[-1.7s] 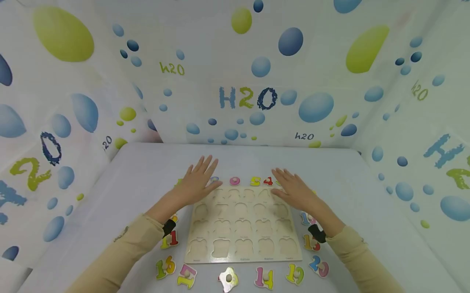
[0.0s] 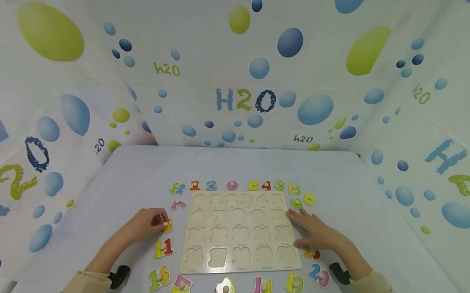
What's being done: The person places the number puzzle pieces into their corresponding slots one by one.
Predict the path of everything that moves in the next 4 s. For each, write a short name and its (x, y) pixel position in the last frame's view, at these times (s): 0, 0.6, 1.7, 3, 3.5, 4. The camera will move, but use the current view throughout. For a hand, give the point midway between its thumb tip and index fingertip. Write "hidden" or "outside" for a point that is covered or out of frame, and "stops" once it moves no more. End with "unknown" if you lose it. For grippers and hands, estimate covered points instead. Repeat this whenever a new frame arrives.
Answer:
yellow-orange number 6 piece: (167, 226) (182, 215) (198, 217) stops
yellow and red number 11 piece: (164, 248) (164, 248) (164, 248) (190, 233) (197, 236) (196, 235)
left hand: (162, 225) (175, 216) (194, 216) (185, 233) (193, 235) (193, 235)

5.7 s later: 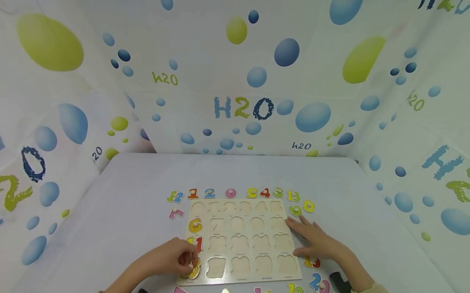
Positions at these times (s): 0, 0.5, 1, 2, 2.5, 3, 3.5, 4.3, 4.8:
green and pink number 17 piece: (181, 291) (181, 291) (181, 291) (207, 268) (216, 266) stops
red and yellow number 18 piece: (225, 291) (225, 291) (225, 291) (225, 291) (225, 291) (225, 291) (225, 291) outside (242, 264)
left hand: (186, 268) (188, 269) (176, 273) (202, 268) (212, 265) (212, 267) (215, 267) outside (235, 262)

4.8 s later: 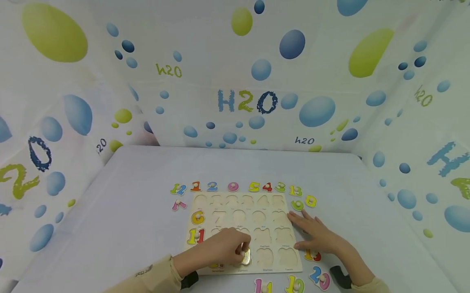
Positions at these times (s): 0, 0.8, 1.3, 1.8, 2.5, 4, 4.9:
pink number 7 piece: (179, 205) (179, 205) (179, 205) (184, 202) (218, 213) stops
left hand: (236, 255) (239, 254) (175, 201) (182, 198) (217, 211) (218, 212) (174, 188)

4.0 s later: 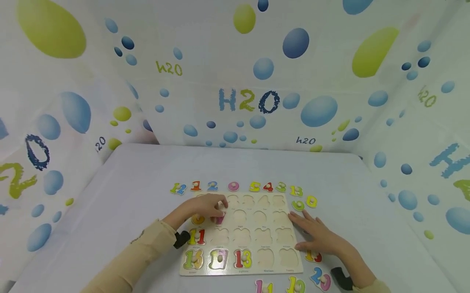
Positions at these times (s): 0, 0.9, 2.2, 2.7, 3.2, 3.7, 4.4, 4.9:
green and blue number 12 piece: (178, 189) (179, 189) (221, 236) stops
red number 1 piece: (196, 186) (196, 186) (196, 186) (196, 186) (195, 187) (213, 193) (218, 201) (217, 202)
left hand: (218, 212) (174, 187) (216, 234) (201, 190) (192, 184) (208, 191) (214, 201) (207, 179)

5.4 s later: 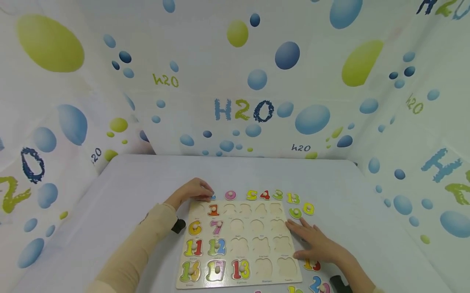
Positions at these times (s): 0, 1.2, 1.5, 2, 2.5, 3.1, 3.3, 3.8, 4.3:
blue number 2 piece: (211, 196) (231, 212) stops
pink number 0 piece: (230, 195) (230, 195) (230, 195) (230, 195) (230, 195) (198, 204) (198, 207) stops
left hand: (206, 193) (228, 210) (227, 208) (225, 190) (226, 193) (194, 202) (193, 206) stops

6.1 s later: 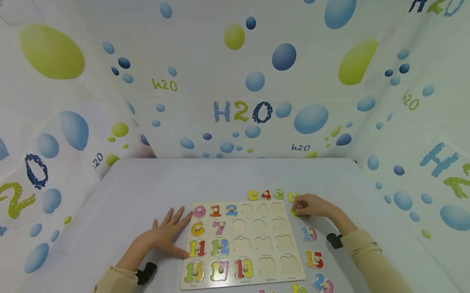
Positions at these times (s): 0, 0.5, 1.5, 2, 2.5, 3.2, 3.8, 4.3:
green number 9 piece: (295, 212) (282, 211) (260, 226) stops
blue and pink number 10 piece: (309, 234) (309, 234) (309, 234) (309, 234) (309, 234) (309, 234) (308, 232) (288, 232)
right hand: (289, 212) (275, 211) (255, 226) (254, 226) (252, 227) (304, 226) (301, 231) (281, 232)

